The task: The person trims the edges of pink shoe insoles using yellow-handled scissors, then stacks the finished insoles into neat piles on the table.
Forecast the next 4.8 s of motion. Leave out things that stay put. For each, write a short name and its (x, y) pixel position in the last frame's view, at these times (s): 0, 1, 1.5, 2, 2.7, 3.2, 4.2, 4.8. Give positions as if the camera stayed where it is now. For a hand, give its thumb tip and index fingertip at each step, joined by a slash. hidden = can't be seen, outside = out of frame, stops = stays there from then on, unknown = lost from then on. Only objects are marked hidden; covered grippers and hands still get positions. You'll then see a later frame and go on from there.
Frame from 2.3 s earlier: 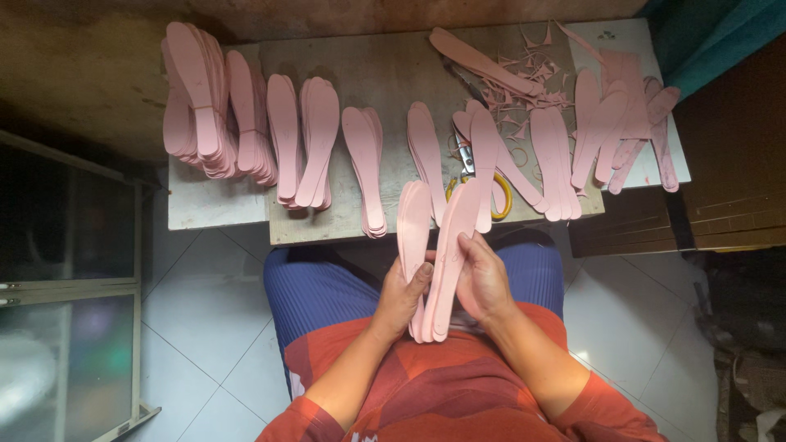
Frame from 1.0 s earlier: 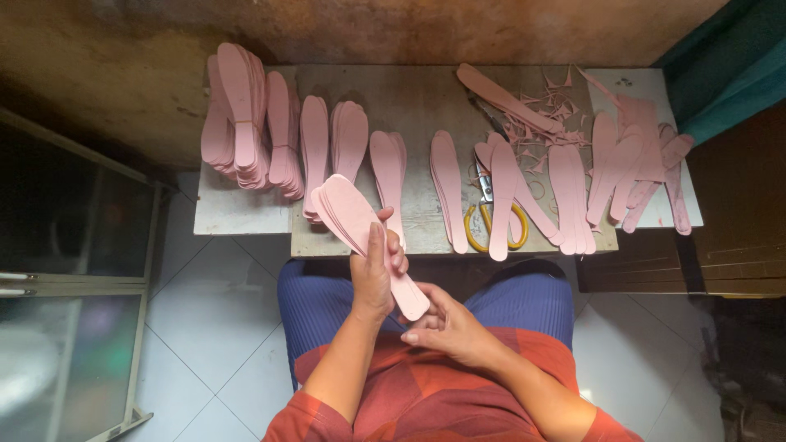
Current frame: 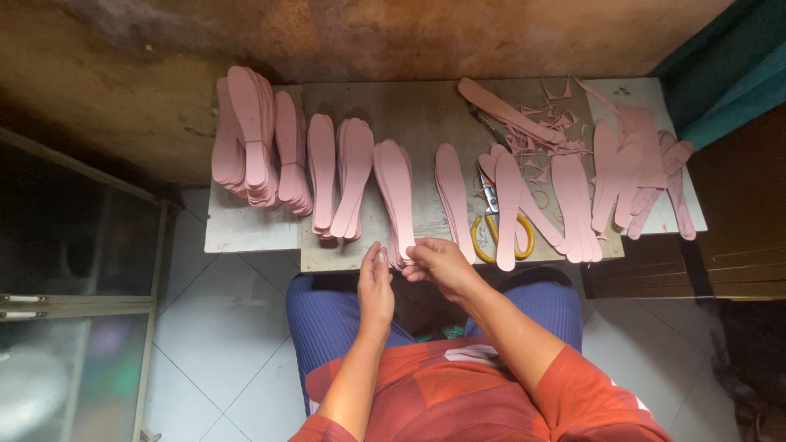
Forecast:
pink insole: (507, 209) (507, 209) (499, 205) (490, 202) (490, 202) (490, 202) (493, 192) (498, 188)
small stack of pink insoles: (575, 207) (575, 207) (575, 207) (579, 201) (570, 206) (592, 198) (599, 213) (599, 213)
left hand: (379, 256)/(378, 244) (397, 232)/(387, 215) (375, 234)/(374, 224) (364, 243)/(363, 227) (363, 243)/(363, 227) (366, 245)/(365, 228) (374, 243)/(376, 226) (383, 239)/(383, 221)
right hand: (410, 248)/(405, 253) (444, 251)/(450, 245) (487, 259)/(508, 239) (551, 233)/(575, 222) (549, 246)/(560, 249) (563, 240)/(572, 242) (501, 229)/(519, 216) (512, 217)/(526, 214)

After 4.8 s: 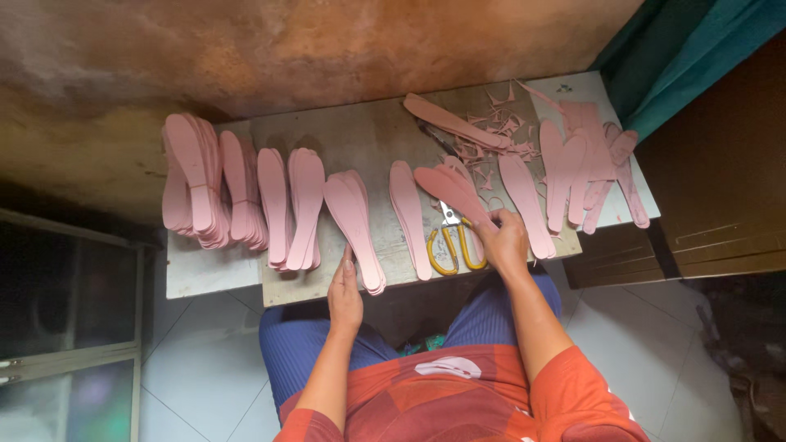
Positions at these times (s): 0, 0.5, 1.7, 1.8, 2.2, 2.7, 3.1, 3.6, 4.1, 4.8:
stack of pink insoles: (354, 230) (354, 230) (354, 230) (354, 230) (357, 225) (366, 220) (374, 227) (379, 218) (382, 222) (387, 206)
thin stack of pink insoles: (410, 219) (410, 219) (456, 186) (478, 179) (496, 183) (496, 206) stops
pink insole: (454, 196) (516, 179) stops
left hand: (348, 259)/(349, 241) (351, 255)/(352, 238) (356, 257)/(355, 238) (358, 256)/(355, 238) (379, 252)/(356, 231) (376, 240)/(362, 226) (384, 245)/(384, 231) (378, 246)/(358, 225) (383, 196)/(348, 177) (340, 201)/(345, 179)
right hand: (475, 221)/(489, 216) (524, 200)/(554, 184) (478, 211)/(479, 198) (506, 207)/(507, 194) (511, 217)/(512, 204) (378, 240)/(387, 231) (386, 239)/(383, 243) (390, 251)/(408, 233) (388, 261)/(406, 234) (394, 249)/(409, 211)

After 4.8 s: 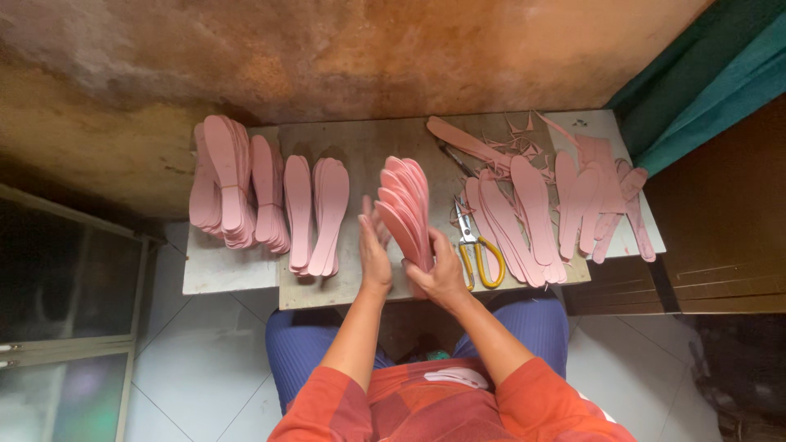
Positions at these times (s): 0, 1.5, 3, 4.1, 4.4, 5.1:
stack of pink insoles: (408, 221) (414, 260) (403, 265) (415, 269) (415, 268) (439, 296)
left hand: (362, 213)/(364, 192) (442, 253)/(407, 233) (363, 232)/(349, 230) (432, 285)/(422, 250) (435, 283)/(418, 251) (455, 308)/(433, 289)
right hand: (407, 263)/(424, 228) (395, 274)/(396, 256) (439, 289)/(443, 262) (445, 305)/(469, 252) (455, 294)/(467, 256) (479, 308)/(474, 290)

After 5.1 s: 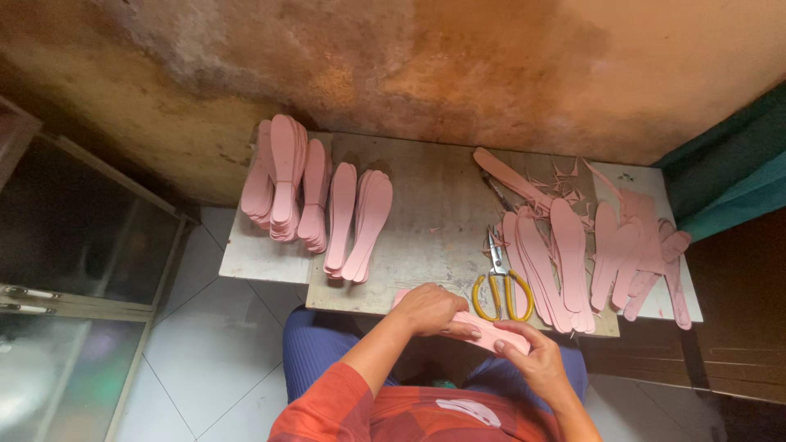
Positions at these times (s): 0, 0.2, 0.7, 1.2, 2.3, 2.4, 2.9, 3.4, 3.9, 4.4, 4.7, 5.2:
stack of pink insoles: (463, 324) (477, 305) (414, 151) (376, 141) stops
stack of pink insoles: (367, 225) (367, 225) (367, 225) (367, 225) (367, 225) (367, 225) (367, 225) (370, 223) (382, 221) (389, 217) (389, 217) (402, 215)
left hand: (477, 339)/(455, 316) (484, 306)/(478, 269) (460, 301)/(455, 284) (457, 309)/(452, 288) (457, 312)/(452, 289) (454, 307)/(454, 287) (465, 326)/(468, 321) (380, 314)/(370, 324) (380, 248)/(375, 247) (398, 227)/(374, 237) (401, 229)/(369, 235) (410, 229)/(365, 227)
right hand: (500, 344)/(497, 325) (518, 315)/(514, 302) (455, 155)/(451, 157) (405, 137)/(408, 132) (418, 155)/(440, 156) (404, 197)/(420, 193) (378, 293)/(406, 234) (359, 276)/(384, 236) (383, 278)/(389, 235) (391, 277)/(391, 236) (413, 285)/(405, 247) (436, 308)/(426, 284)

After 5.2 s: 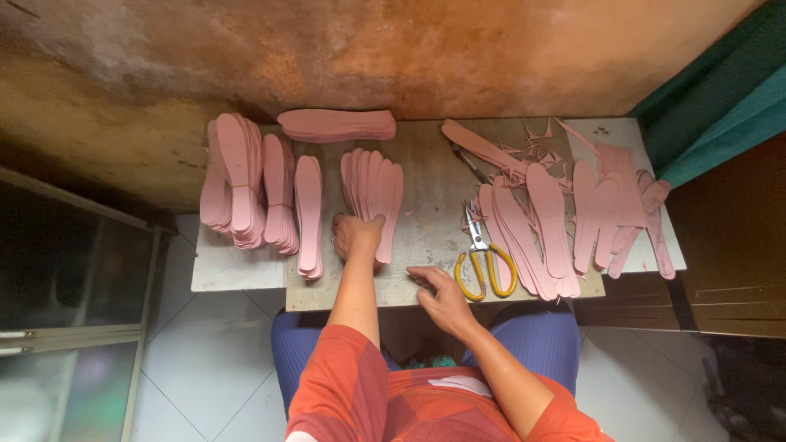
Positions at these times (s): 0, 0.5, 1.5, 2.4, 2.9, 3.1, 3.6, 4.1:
stack of pink insoles: (372, 200) (392, 210) (391, 258) (413, 242) (379, 243) (378, 243) (396, 233) (384, 169)
left hand: (385, 212)/(339, 217) (400, 223)/(368, 210) (422, 267)/(398, 225) (433, 245)/(408, 228) (368, 227)/(368, 205) (365, 234)/(381, 216) (385, 229)/(386, 213) (412, 257)/(395, 237)
right hand: (421, 290)/(408, 267) (425, 271)/(419, 249) (429, 228)/(430, 205) (415, 260)/(408, 236) (420, 285)/(434, 236) (411, 302)/(425, 261) (431, 281)/(423, 263) (407, 177)/(402, 191)

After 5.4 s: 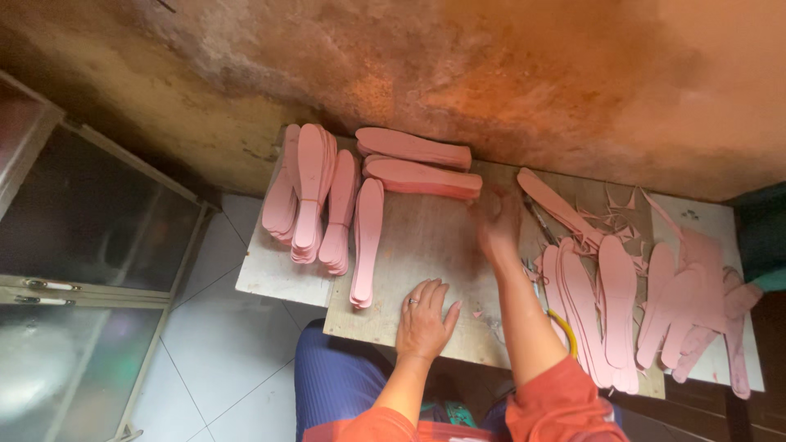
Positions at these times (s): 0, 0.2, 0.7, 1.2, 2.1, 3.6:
yellow-handled scissors: (556, 323) (556, 323) (556, 323) (545, 319) (511, 339) (549, 417)
left hand: (458, 304)/(444, 284) (453, 296)/(446, 278) (452, 304)/(450, 278) (459, 310)/(445, 267) (461, 275)/(463, 270) (489, 309)/(486, 278)
right hand: (469, 197)/(494, 180) (451, 296)/(467, 273) (449, 351)/(461, 312) (525, 311)/(544, 296) (502, 346)/(518, 326) (529, 417)/(536, 405)

